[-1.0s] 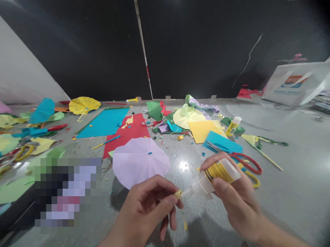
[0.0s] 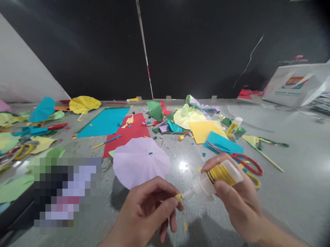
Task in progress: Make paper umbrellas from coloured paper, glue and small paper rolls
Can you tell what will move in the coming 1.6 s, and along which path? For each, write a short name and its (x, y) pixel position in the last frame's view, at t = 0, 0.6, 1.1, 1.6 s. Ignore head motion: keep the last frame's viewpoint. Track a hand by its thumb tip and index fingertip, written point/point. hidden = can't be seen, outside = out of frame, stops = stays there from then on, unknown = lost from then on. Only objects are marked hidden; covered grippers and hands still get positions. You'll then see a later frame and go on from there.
white glue bottle with yellow label: (217, 177) (205, 141) (191, 150) (188, 153)
small yellow paper roll: (179, 198) (173, 200) (159, 197) (171, 198)
left hand: (181, 197)/(178, 199) (173, 199)/(172, 202) (157, 196)/(160, 201) (168, 198)/(171, 199)
right hand: (216, 181)/(204, 176) (205, 142)/(197, 140) (186, 155)/(189, 149) (178, 206)/(171, 192)

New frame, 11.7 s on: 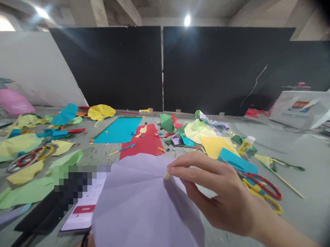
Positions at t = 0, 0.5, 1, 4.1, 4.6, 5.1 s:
small yellow paper roll: (168, 175) (173, 158) (169, 157) (185, 187) (191, 204) (173, 174)
right hand: (189, 183)/(167, 180) (183, 160)/(172, 160) (177, 161)/(169, 158) (193, 190)/(183, 186) (196, 198)/(196, 209) (198, 155)/(195, 157)

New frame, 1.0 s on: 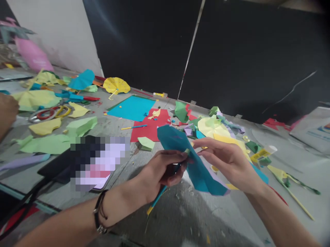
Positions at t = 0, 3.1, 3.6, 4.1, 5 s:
small yellow paper roll: (192, 144) (213, 179) (219, 197) (197, 162) (176, 129)
lilac and blue paper umbrella: (190, 159) hidden hidden hidden (175, 139)
right hand: (201, 151)/(192, 145) (221, 184)/(212, 177) (224, 192)/(225, 203) (236, 149)/(231, 151) (195, 178)/(190, 180)

